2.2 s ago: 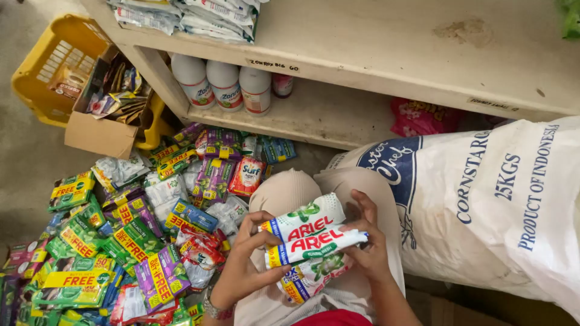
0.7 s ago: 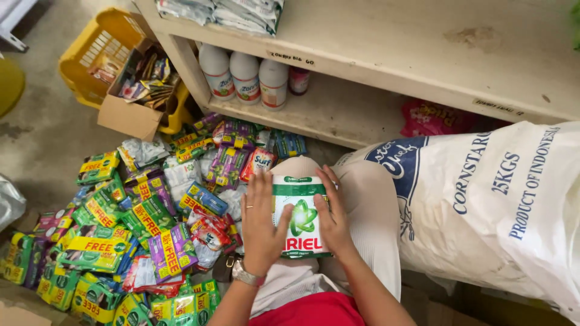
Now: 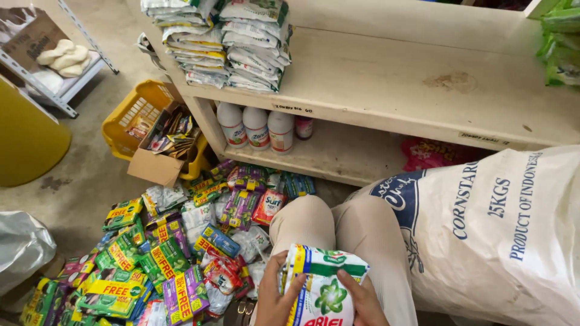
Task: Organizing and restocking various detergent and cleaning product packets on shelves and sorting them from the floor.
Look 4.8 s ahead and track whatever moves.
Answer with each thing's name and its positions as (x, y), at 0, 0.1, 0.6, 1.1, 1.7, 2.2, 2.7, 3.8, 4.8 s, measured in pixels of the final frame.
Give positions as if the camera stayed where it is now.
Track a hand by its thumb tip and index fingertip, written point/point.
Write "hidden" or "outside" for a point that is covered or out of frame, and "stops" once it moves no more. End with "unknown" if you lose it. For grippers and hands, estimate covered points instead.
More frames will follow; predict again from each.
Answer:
white Ariel detergent sachet bundle: (324, 290) (329, 285) (326, 279) (328, 287) (322, 283) (278, 227) (337, 189) (327, 85) (317, 96)
left hand: (302, 276)/(291, 257) (305, 283)/(292, 255) (250, 287)/(295, 245) (279, 275)/(296, 270) (301, 303)/(303, 262) (271, 255)/(264, 228) (310, 208)/(304, 185) (293, 99)/(291, 92) (222, 254)/(218, 246)
right hand: (339, 271)/(336, 257) (346, 272)/(346, 251) (360, 277)/(351, 246) (349, 303)/(352, 257) (364, 231)/(336, 223) (355, 263)/(296, 244) (364, 200)/(359, 184) (354, 76)/(361, 65) (211, 202)/(200, 190)

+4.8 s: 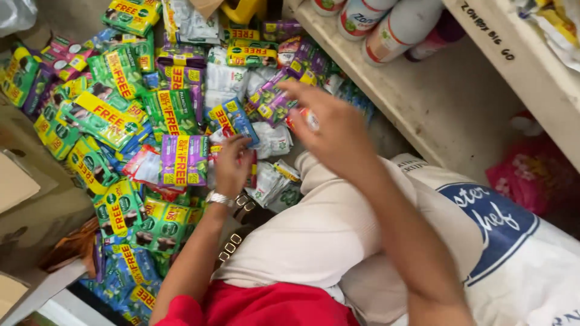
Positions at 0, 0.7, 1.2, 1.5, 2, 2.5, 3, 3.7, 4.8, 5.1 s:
white Ariel detergent sachet bundle: (270, 140) (276, 136) (278, 132) (262, 134) (268, 85) (288, 111) (254, 110) (276, 117) (400, 129) (571, 134)
left hand: (249, 152)/(248, 140) (268, 136)/(270, 120) (269, 150)/(268, 113) (250, 137)/(249, 121) (257, 108)/(259, 85) (288, 144)/(278, 105) (227, 126)/(263, 106) (250, 131)/(270, 108) (349, 153)/(340, 94) (445, 179)/(466, 92)
right hand: (291, 111)/(283, 83) (303, 127)/(303, 110) (317, 123)/(315, 105) (317, 122)/(316, 104) (280, 143)/(315, 65) (293, 115)/(316, 74) (280, 163)/(261, 136) (285, 143)/(309, 86) (374, 170)/(420, 113) (473, 182)/(571, 126)

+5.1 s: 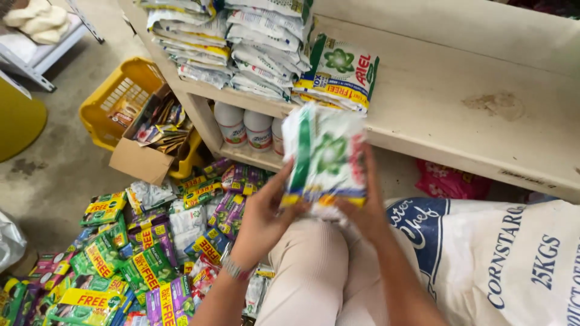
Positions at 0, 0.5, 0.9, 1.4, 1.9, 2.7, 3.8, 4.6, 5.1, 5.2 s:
white Ariel detergent sachet bundle: (326, 158) (348, 53) (345, 43) (338, 54) (344, 48) stops
white Ariel detergent sachet bundle: (188, 228) (188, 228) (188, 228) (188, 228) (188, 228) (188, 228) (186, 225) (198, 238) (188, 224) (187, 207)
blue sachet pack with yellow FREE band: (208, 246) (208, 246) (208, 246) (208, 246) (208, 246) (207, 246) (228, 255) stops
left hand: (308, 208)/(288, 159) (318, 72)/(318, 58) (319, 86)/(317, 51) (299, 80)/(303, 62) (208, 221)/(203, 218) (179, 244)/(183, 243) (184, 230)/(186, 235) (197, 248)/(204, 254) (191, 230)/(189, 232) (199, 220)/(190, 219)
right hand: (335, 201)/(365, 146) (364, 63)/(378, 38) (358, 71)/(376, 38) (360, 84)/(366, 67) (211, 189)/(204, 177) (230, 213)/(224, 196) (237, 216)/(230, 199) (234, 226)/(225, 211) (212, 211)/(218, 192) (203, 205)/(211, 189)

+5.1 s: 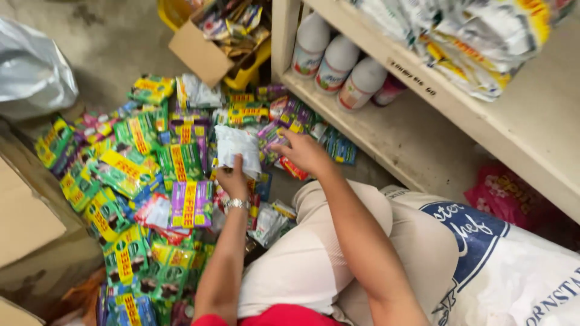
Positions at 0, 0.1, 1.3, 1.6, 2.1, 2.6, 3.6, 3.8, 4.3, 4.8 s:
white Ariel detergent sachet bundle: (238, 149) (252, 134) (282, 152) (293, 173) (292, 166) (283, 173) (294, 169) (290, 170) (271, 144) (360, 119)
left hand: (239, 155)/(236, 157) (258, 151)/(249, 147) (275, 174)/(256, 134) (262, 162)/(272, 151) (304, 191)/(277, 155) (283, 180)/(268, 162) (288, 169)/(266, 135) (283, 163)/(265, 147) (256, 159)/(228, 139) (346, 154)/(313, 112)
right hand: (272, 147)/(282, 130) (269, 138)/(278, 125) (328, 129)/(301, 125) (333, 123)/(293, 126) (298, 158)/(290, 126) (297, 132)/(288, 143) (295, 143)/(302, 134) (297, 143)/(301, 130) (280, 160)/(301, 122) (372, 136)/(406, 112)

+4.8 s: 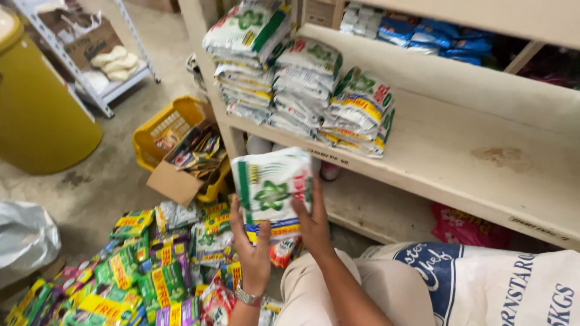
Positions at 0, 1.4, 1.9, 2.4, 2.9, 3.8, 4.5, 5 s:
white Ariel detergent sachet bundle: (274, 192) (295, 41) (274, 57) hidden hidden hidden hidden hidden
left hand: (267, 220)/(236, 197) (285, 54)/(275, 36) (271, 87)/(264, 69) (166, 282)/(163, 277) (205, 285)/(205, 282) (207, 253)/(210, 257) (185, 266)/(189, 264) (188, 272)/(193, 263)
right hand: (294, 200)/(312, 176) (322, 37)/(331, 29) (292, 75)/(297, 39) (188, 231)/(179, 217) (231, 232)/(230, 214) (244, 227)/(241, 207) (231, 235)/(232, 218) (227, 232)/(217, 195)

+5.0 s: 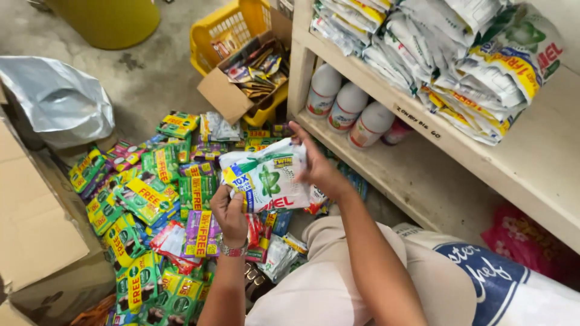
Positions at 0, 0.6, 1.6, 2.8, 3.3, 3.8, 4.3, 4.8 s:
white Ariel twin-pack sachet bundle: (266, 177) (252, 172) (287, 197) (221, 166) (273, 160) (295, 183) (357, 217) (559, 179)
left hand: (239, 194)/(245, 187) (228, 187)/(263, 179) (261, 189)/(297, 180) (225, 180)/(217, 159) (232, 159)/(215, 146) (260, 174)/(262, 158) (329, 185)/(336, 167) (473, 234)/(477, 167)
right hand: (298, 173)/(290, 126) (277, 189)/(270, 153) (301, 155)/(296, 150) (272, 180)/(279, 163) (305, 162)/(301, 147) (298, 162)/(316, 130) (402, 197)/(357, 169) (571, 216)/outside

